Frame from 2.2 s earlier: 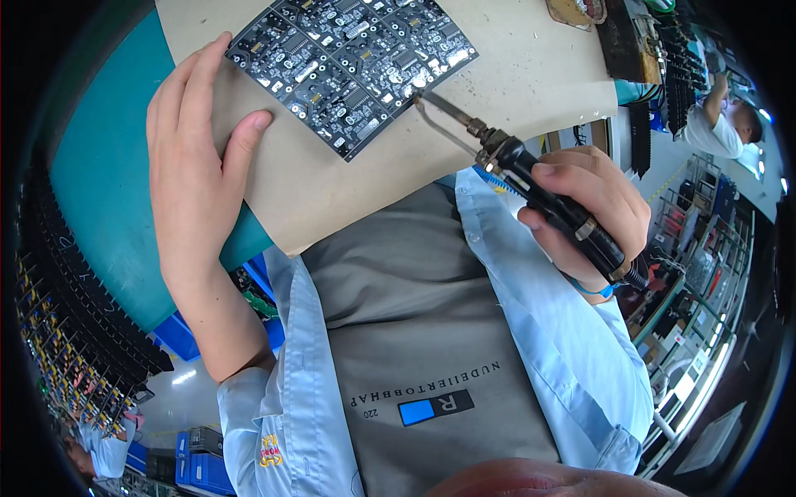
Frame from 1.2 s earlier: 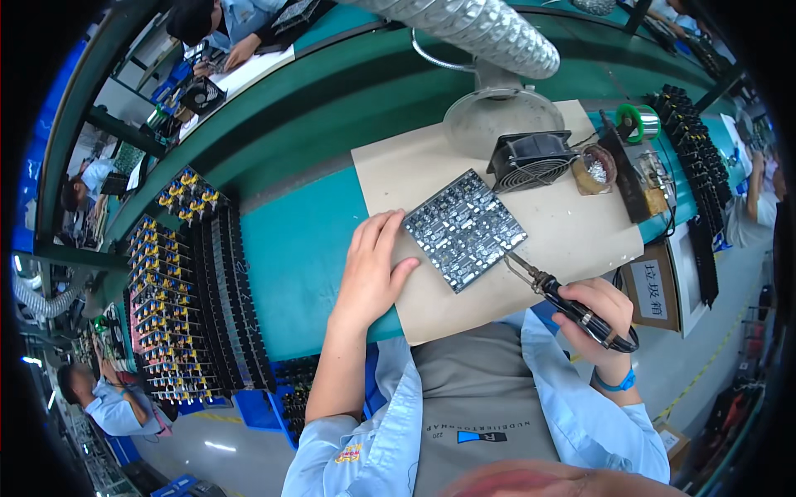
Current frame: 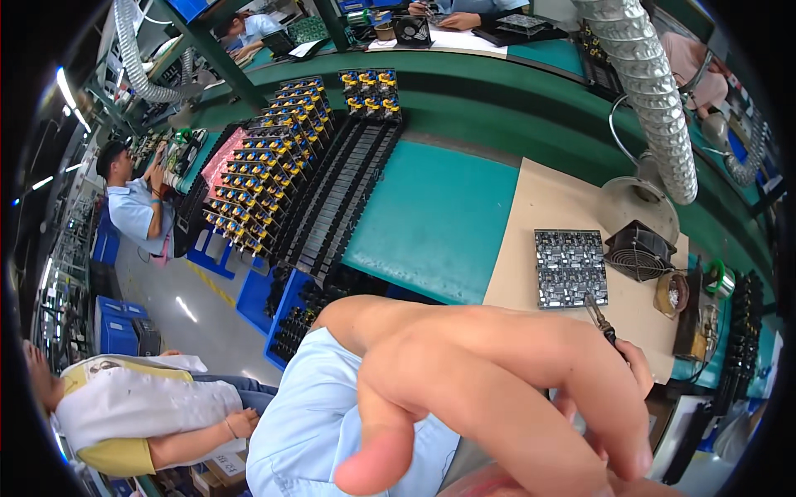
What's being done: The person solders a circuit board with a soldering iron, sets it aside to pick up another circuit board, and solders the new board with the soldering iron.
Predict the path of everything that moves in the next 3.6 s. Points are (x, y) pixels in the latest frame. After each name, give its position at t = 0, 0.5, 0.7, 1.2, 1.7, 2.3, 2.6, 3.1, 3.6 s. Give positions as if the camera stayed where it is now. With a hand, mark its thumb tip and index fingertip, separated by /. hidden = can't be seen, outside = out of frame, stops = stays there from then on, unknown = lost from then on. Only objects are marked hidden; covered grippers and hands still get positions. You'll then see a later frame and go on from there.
black soldering iron: (607, 331) (614, 351) (621, 361) (619, 340) (622, 333) (622, 334) (621, 337) stops
left hand: outside (300, 392)/(485, 483) (336, 372)/(543, 397) (485, 285)/(564, 293) (541, 230)/(546, 211) (532, 237)/(535, 211) (532, 242)/(535, 228) (532, 242)/(532, 238) (531, 241)/(530, 239)
right hand: (597, 365)/(612, 346) (601, 361)/(617, 345) (604, 360)/(619, 343) (608, 349)/(620, 332) (615, 347)/(628, 325) (617, 347)/(629, 328) (611, 349)/(624, 331) stops

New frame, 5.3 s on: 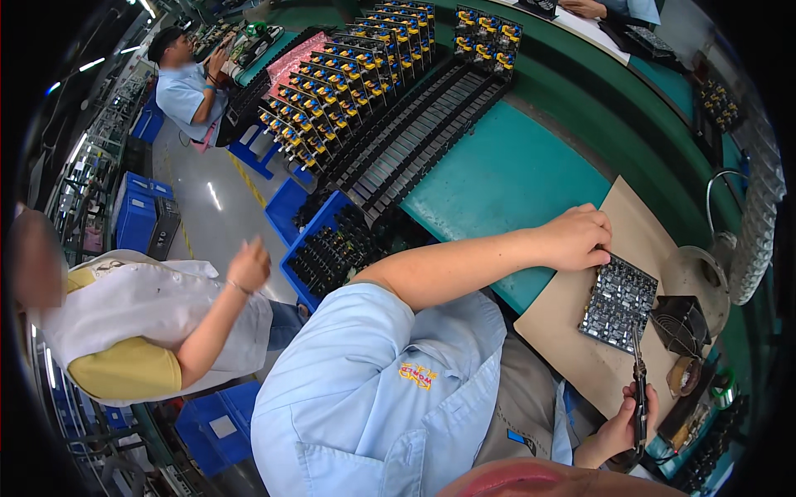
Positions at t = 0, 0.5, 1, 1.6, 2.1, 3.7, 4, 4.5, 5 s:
black soldering iron: hidden (644, 386) (653, 378) (650, 381) (642, 380) hidden hidden (662, 364) (687, 330)
long black slotted rack holding one board: (423, 134) (423, 134) (423, 134) (423, 134) (423, 134) (423, 134) (423, 134) (423, 134) (448, 99)
left hand: (601, 258)/(601, 254) (603, 257)/(601, 253) (605, 256)/(602, 254) (574, 258)/(582, 244) (552, 248)/(563, 229) (540, 222)/(548, 205) (530, 202)/(537, 183) (516, 143)/(517, 126) (505, 105)/(497, 81)

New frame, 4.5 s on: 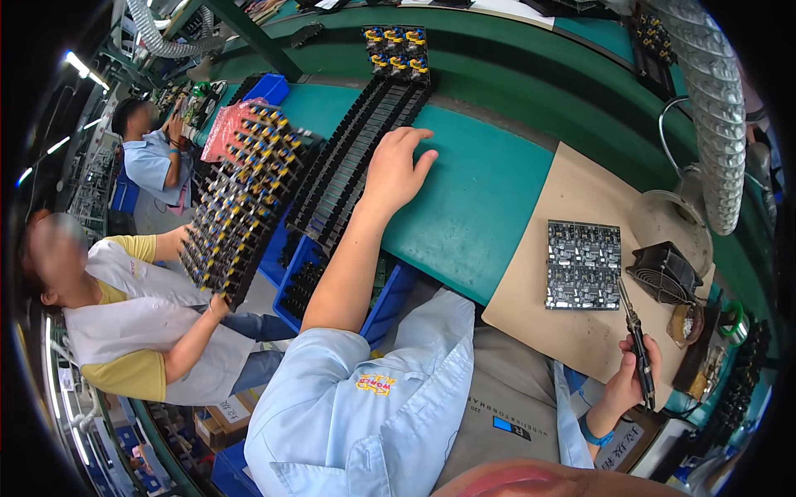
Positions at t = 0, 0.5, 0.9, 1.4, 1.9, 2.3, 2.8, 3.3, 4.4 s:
black soldering iron: (638, 340) (664, 298) (674, 227) (668, 249) (658, 251) (661, 251) (667, 241) (654, 235) (654, 228)
black circuit board panel: (583, 265) (583, 265) (583, 265) (583, 265) (598, 205) (594, 198) (578, 178) (581, 182) (585, 188)
long black slotted rack holding one board: (351, 154) (366, 119) (380, 88) (439, 76) stops
left hand: (428, 154)/(426, 135) (422, 106)/(408, 84) (427, 74)/(414, 60) (553, 108)/(553, 89) (578, 132)/(583, 129) (576, 127)/(582, 125) (565, 113)/(570, 110) stops
right hand: (626, 352)/(643, 336) (656, 309)/(669, 291) (666, 235)/(676, 226) (652, 263)/(673, 249) (639, 269)/(662, 251) (640, 265)/(665, 247) (648, 253)/(670, 236) (640, 248)/(656, 223) (640, 242)/(655, 220)

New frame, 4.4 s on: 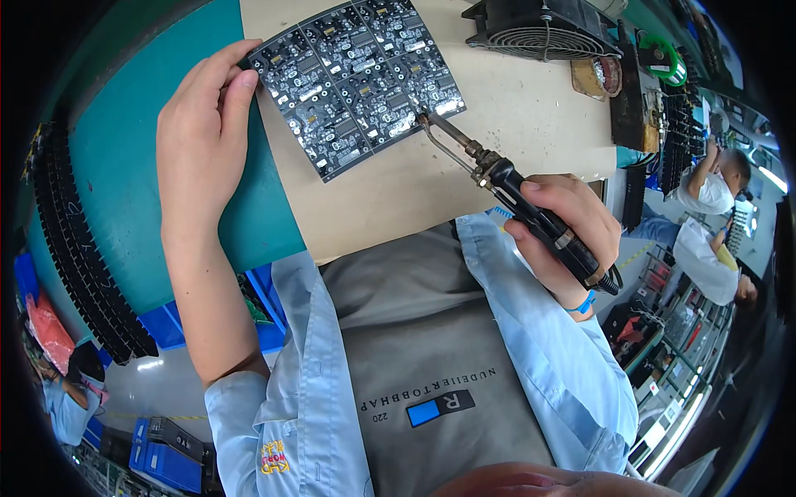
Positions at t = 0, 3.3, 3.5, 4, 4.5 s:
black circuit board panel: (356, 84) (361, 82) (359, 81) (304, 92) (296, 82)
left hand: (247, 74)/(255, 48) (253, 75)/(256, 45) (251, 76)/(255, 47) (234, 88)/(241, 53) (232, 81)/(238, 51)

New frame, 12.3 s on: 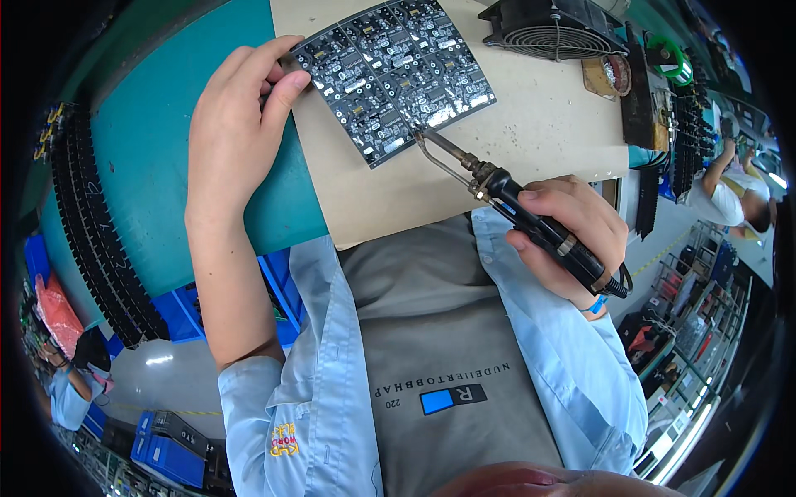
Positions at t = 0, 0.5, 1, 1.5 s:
black soldering iron: (515, 206) (508, 214) (491, 225) (492, 221)
left hand: (300, 77)/(299, 47) (307, 75)/(300, 50) (316, 85)/(318, 39) unknown
right hand: (504, 235)/(516, 193) (499, 247)/(511, 208) (485, 251)/(492, 213) (483, 252)/(492, 211)

